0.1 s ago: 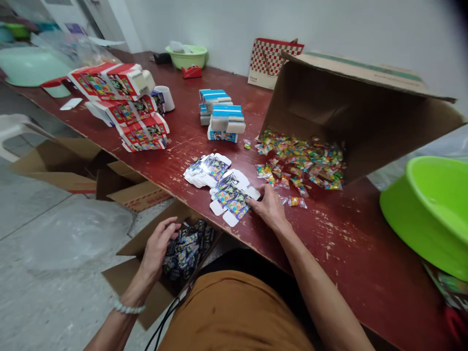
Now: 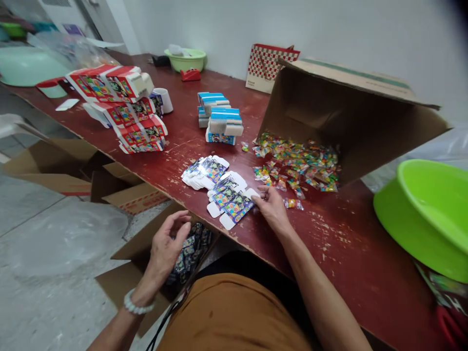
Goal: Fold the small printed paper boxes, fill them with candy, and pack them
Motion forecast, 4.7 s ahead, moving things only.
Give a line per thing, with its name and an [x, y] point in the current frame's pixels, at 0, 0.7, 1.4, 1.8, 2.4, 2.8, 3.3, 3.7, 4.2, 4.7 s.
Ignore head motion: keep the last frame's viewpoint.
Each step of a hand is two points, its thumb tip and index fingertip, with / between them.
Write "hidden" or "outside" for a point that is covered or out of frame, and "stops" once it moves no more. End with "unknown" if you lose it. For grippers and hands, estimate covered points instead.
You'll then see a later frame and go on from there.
small purple printed paper box: [238, 207] [236, 230] [242, 236] [239, 238] [236, 241] [236, 241] [236, 244] [242, 242] [236, 233] [250, 237]
small clear candy packet: [293, 204] [293, 204] [293, 204] [293, 204] [293, 204] [293, 204] [293, 204] [293, 204] [296, 202] [269, 219]
left hand: [189, 223]/[186, 214] [253, 233]/[248, 235] [243, 227]/[236, 216] [241, 222]/[239, 218] [231, 214]/[244, 212] [231, 214]/[242, 212] [231, 216]/[244, 215] [241, 222]/[245, 212] [237, 227]/[227, 216] [253, 248]/[251, 230]
right hand: [252, 195]/[256, 189] [247, 224]/[245, 200] [247, 216]/[248, 221] [244, 220]/[245, 223] [240, 221]/[244, 223] [241, 221]/[246, 228] [241, 224]/[245, 230] [242, 230]/[237, 228] [292, 204]/[293, 204] [258, 223]/[257, 211]

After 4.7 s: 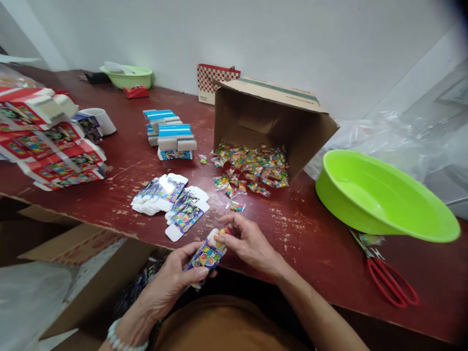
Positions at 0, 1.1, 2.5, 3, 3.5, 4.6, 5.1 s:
small purple printed paper box: [207, 256] [203, 256] [188, 265] hidden hidden hidden hidden
small purple printed paper box: [186, 216] [186, 216] [186, 216] [186, 216] [178, 218] [189, 241] [166, 251]
small clear candy packet: [227, 231] [207, 243] hidden hidden hidden hidden hidden
left hand: [213, 267]/[214, 246] [201, 234]/[216, 239] [193, 236]/[203, 226] [142, 266]/[149, 257] [169, 235]/[151, 216] [202, 247]/[181, 220] [177, 219]/[179, 219]
right hand: [217, 238]/[217, 225] [219, 227]/[216, 225] [196, 256]/[194, 251] [202, 216]/[205, 205] [204, 214]/[209, 215] [201, 228]/[208, 213] [183, 221]/[190, 215]

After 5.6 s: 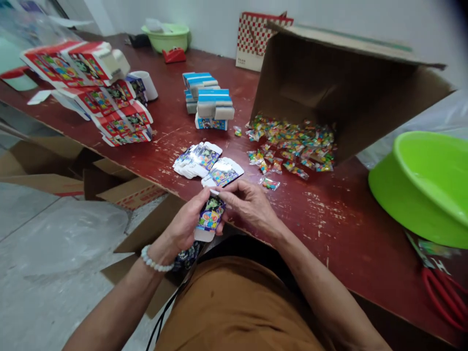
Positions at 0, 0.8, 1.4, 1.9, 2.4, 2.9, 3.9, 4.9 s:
small purple printed paper box: [210, 214] [220, 216] [236, 218] [220, 201] [239, 223] [238, 222] [228, 218] [231, 223]
small clear candy packet: [269, 183] [269, 183] [269, 183] [255, 189] [251, 214] hidden hidden hidden
left hand: [213, 185]/[226, 198] [215, 191]/[234, 190] [241, 213]/[242, 200] [221, 194]/[207, 187] [247, 232]/[247, 216] [238, 199]/[251, 209] [222, 190]/[238, 190] [227, 191]/[245, 193]
right hand: [219, 192]/[221, 197] [228, 198]/[232, 203] [241, 200]/[235, 194] [258, 192]/[259, 193] [253, 207]/[245, 209] [245, 202]/[248, 187] [235, 208]/[245, 197] [235, 204]/[237, 208]

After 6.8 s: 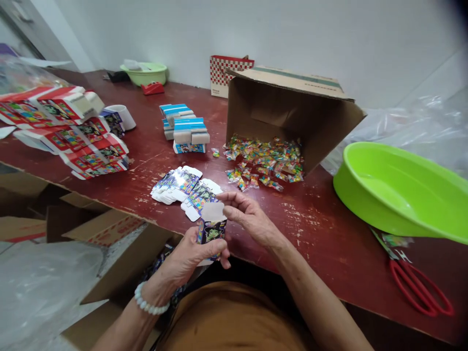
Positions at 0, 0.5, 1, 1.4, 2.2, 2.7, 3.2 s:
small purple printed paper box: [213, 231] [213, 227] [212, 240] [213, 243] [210, 241] [208, 244] [201, 224]
small clear candy packet: [254, 182] [254, 182] [254, 182] [254, 182] [254, 182] [255, 178] [234, 198]
left hand: [227, 241]/[225, 247] [222, 227]/[198, 206] [213, 225]/[214, 226] [211, 219]/[220, 217] [207, 215]/[222, 215] [215, 239]/[207, 223] [203, 227]/[190, 220]
right hand: [222, 212]/[219, 201] [222, 214]/[223, 206] [220, 221]/[222, 212] [219, 220]/[218, 221] [215, 229]/[215, 236] [251, 180]/[255, 173] [241, 194]/[244, 190]

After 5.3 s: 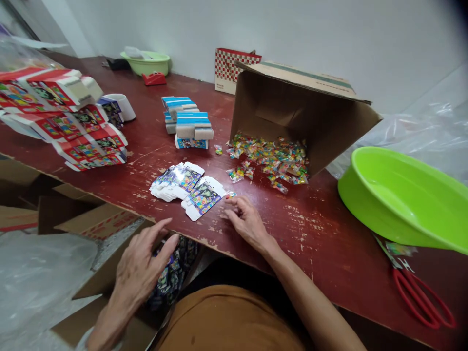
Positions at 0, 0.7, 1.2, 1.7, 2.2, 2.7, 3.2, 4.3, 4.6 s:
small purple printed paper box: [203, 199] [210, 224] [207, 238] [210, 232] [218, 225] [217, 244] [212, 248] [216, 236] [204, 228]
small clear candy packet: [231, 195] [231, 195] [231, 195] [231, 195] [231, 195] [231, 195] [231, 195] [231, 195] [242, 191]
right hand: [226, 212]/[222, 205] [220, 204]/[216, 208] [208, 234]/[209, 204] [213, 223]/[211, 226] [223, 221]/[230, 202] [219, 219]/[223, 221] [220, 222]/[219, 225] [232, 200]/[229, 199] [240, 192]/[241, 194]

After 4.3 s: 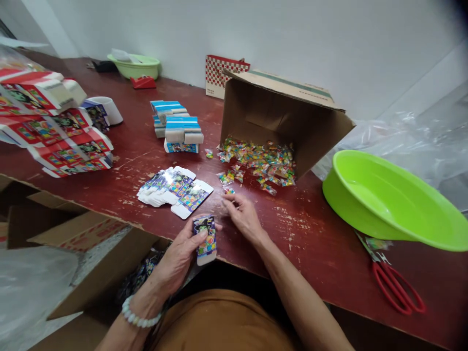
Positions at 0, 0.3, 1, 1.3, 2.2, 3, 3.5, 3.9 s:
small purple printed paper box: [205, 239] [194, 232] [215, 251] [206, 243] [200, 251] hidden hidden hidden
small purple printed paper box: [193, 198] [193, 198] [193, 198] [193, 198] [193, 198] [193, 198] [192, 197] [199, 228]
small clear candy packet: [229, 192] [231, 194] [220, 228] hidden hidden hidden hidden hidden
left hand: [210, 228]/[210, 218] [202, 226]/[191, 210] [221, 254]/[223, 234] [213, 236]/[216, 220] [196, 216]/[217, 223] [158, 248]/[160, 233] [195, 209]/[186, 198] [201, 230]/[207, 224]
right hand: [222, 203]/[219, 202] [231, 195]/[232, 196] [216, 218]/[217, 214] [223, 213]/[217, 210] [204, 233]/[210, 234] [203, 211]/[203, 204] [201, 198]/[209, 188] [209, 199]/[210, 199]

